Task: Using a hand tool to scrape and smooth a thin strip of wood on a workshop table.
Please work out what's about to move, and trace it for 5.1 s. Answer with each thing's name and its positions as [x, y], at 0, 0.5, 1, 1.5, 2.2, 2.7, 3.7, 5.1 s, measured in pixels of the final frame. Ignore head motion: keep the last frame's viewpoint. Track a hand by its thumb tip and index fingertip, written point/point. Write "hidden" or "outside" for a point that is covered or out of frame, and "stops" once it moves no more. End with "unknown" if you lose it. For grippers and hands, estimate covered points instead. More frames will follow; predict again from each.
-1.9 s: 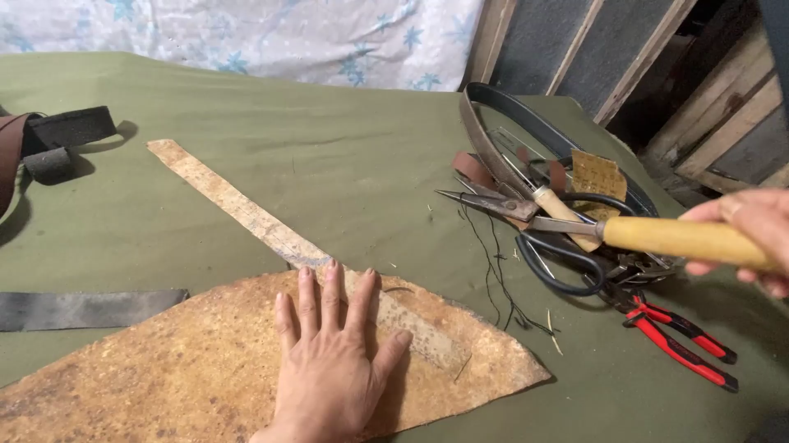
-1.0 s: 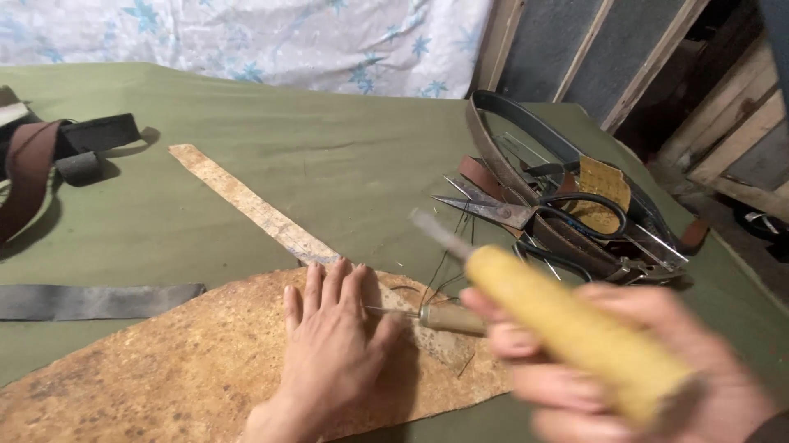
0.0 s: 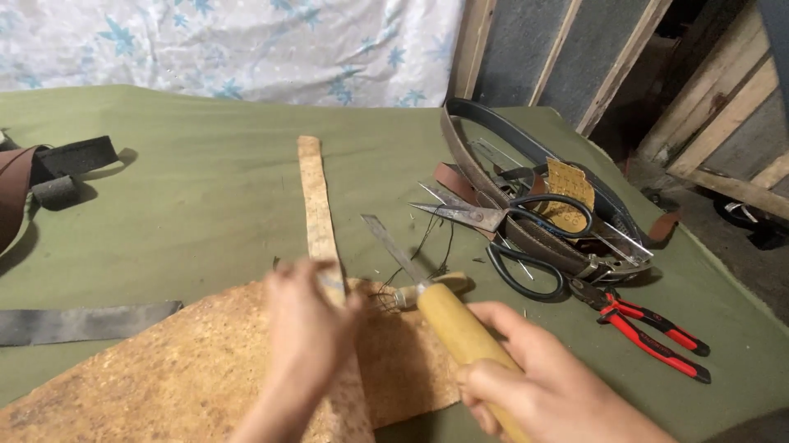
scraping knife with yellow wooden handle: [451, 322] [363, 286] [322, 239] [322, 234] [312, 216] [317, 217] [339, 226] [339, 256]
thin speckled tan strip: [329, 273] [328, 269] [319, 251] stops
wooden-handled awl with black thread: [413, 295] [447, 278] [447, 278] [447, 278] [447, 278] [447, 278] [344, 253] [352, 234]
left hand: [360, 296]/[329, 258] [371, 339]/[339, 280] [370, 324]/[339, 274] [369, 325]/[341, 271] [375, 318]/[339, 267] [371, 318]/[343, 277] [363, 285]/[341, 283] [363, 307]/[340, 259]
right hand: [472, 382]/[436, 327] [380, 319]/[367, 312] [319, 275]/[325, 262] [329, 271]/[327, 262] [314, 235]/[323, 212] [319, 231]/[326, 216] [349, 245]/[346, 210] [342, 276]/[347, 253]

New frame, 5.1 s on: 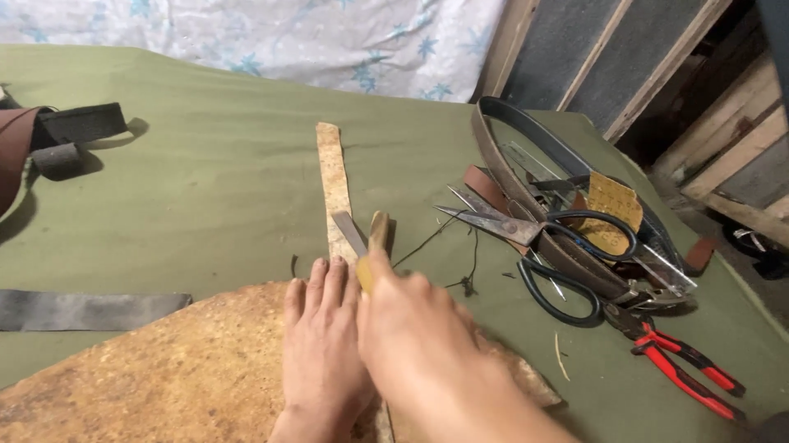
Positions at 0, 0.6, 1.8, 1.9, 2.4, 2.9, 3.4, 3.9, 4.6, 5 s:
scraping knife with yellow wooden handle: [366, 271] [372, 303] [372, 301] [360, 281] [333, 222] [353, 281] [332, 209] [359, 289] [330, 209] [359, 288]
left hand: [380, 321]/[357, 266] [373, 320]/[353, 268] [368, 317]/[356, 269] [373, 318]/[355, 265] [368, 305]/[346, 255] [372, 313]/[353, 269] [364, 302]/[342, 264] [367, 313]/[350, 268] [363, 303]/[344, 266] [365, 307]/[348, 266]
right hand: [371, 296]/[373, 267] [372, 333]/[382, 295] [375, 331]/[383, 298] [361, 305]/[368, 274] [335, 245]/[348, 212] [357, 308]/[365, 278] [337, 221]/[346, 197] [359, 314]/[368, 285] [333, 223]/[344, 197] [355, 313]/[365, 270]

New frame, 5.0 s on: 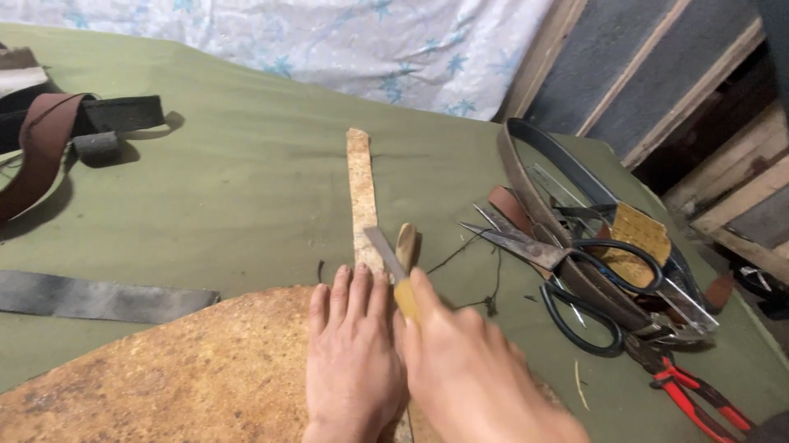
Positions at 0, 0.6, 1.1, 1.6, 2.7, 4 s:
scraping knife with yellow wooden handle: [406, 297] [396, 232] [409, 279] [403, 286] [411, 311] [399, 322]
left hand: [399, 315]/[383, 273] [402, 310]/[382, 273] [399, 313]/[381, 274] [402, 313]/[380, 274] [399, 317]/[381, 274] [395, 335]/[382, 272]
right hand: [404, 322]/[410, 280] [397, 248]/[408, 222] [409, 302]/[412, 266] [415, 303]/[401, 262] [417, 337]/[403, 290] [398, 351]/[394, 309]

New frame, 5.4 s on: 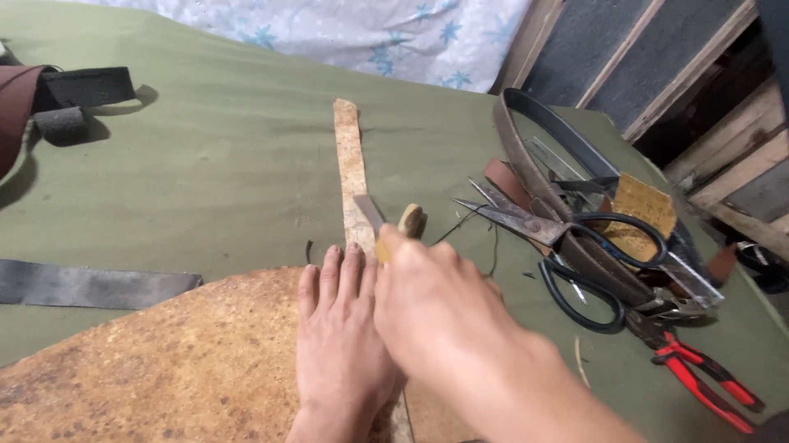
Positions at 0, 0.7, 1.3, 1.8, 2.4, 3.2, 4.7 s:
scraping knife with yellow wooden handle: [383, 249] [384, 257] [348, 174] [373, 272] [340, 178] [367, 210] [387, 268]
left hand: [396, 311]/[376, 251] [393, 314]/[376, 255] [390, 293]/[369, 251] [391, 312]/[376, 250] [390, 292]/[365, 247] [401, 286]/[374, 246] [393, 304]/[373, 251]
right hand: [393, 267]/[384, 262] [394, 286]/[383, 274] [357, 191]/[357, 161] [382, 300]/[368, 260] [344, 193]/[348, 165] [370, 235]/[373, 195] [389, 294]/[385, 251]

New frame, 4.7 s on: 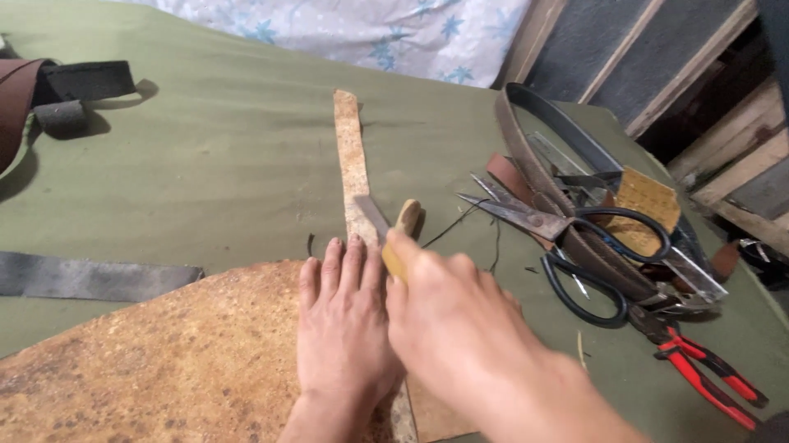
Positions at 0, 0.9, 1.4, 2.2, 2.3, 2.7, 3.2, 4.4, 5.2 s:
scraping knife with yellow wooden handle: [393, 257] [503, 272] [564, 286] [426, 298] [419, 291] [377, 218] [402, 276] [373, 211] [396, 269]
wooden-handled awl with black thread: [407, 220] [409, 245] [492, 224] [491, 233] stops
left hand: [397, 296]/[378, 242] [379, 272]/[377, 263] [478, 287]/[462, 284] [391, 305]/[375, 258] [388, 307]/[373, 260] [398, 323]/[375, 258] [395, 313]/[374, 259] stops
right hand: [396, 282]/[392, 240] [494, 289]/[497, 225] [566, 310]/[552, 231] [432, 368]/[414, 274] [425, 373]/[409, 270] [396, 272]/[382, 243] [435, 336]/[409, 286] [389, 258]/[380, 244] [407, 313]/[400, 261]

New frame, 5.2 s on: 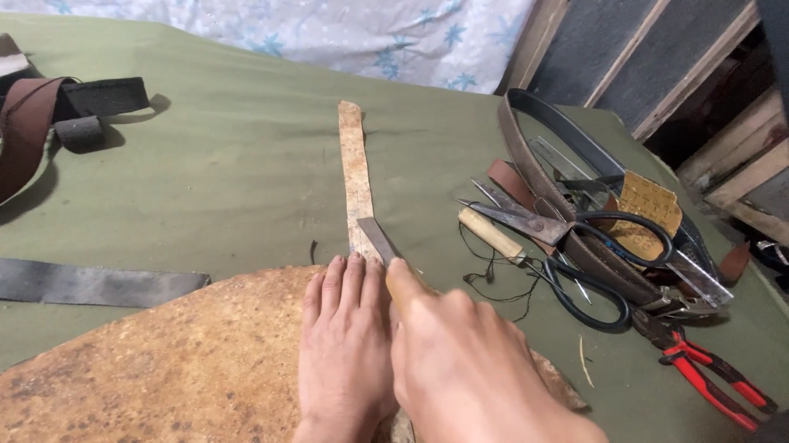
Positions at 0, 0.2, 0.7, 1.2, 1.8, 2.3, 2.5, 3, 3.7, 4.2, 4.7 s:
scraping knife with yellow wooden handle: [394, 273] [378, 238] [366, 218] [394, 281] [372, 204] [404, 270] [408, 263] [382, 271] [391, 256] [376, 236] [370, 233]
right hand: [405, 316]/[399, 265] [395, 271]/[384, 258] [383, 250]/[374, 239] [398, 312]/[393, 282] [395, 238]/[380, 208] [415, 304]/[404, 248] [421, 286]/[407, 243] [396, 294]/[389, 291] [389, 295]/[387, 242] [385, 263]/[380, 256] [379, 273]/[370, 231]

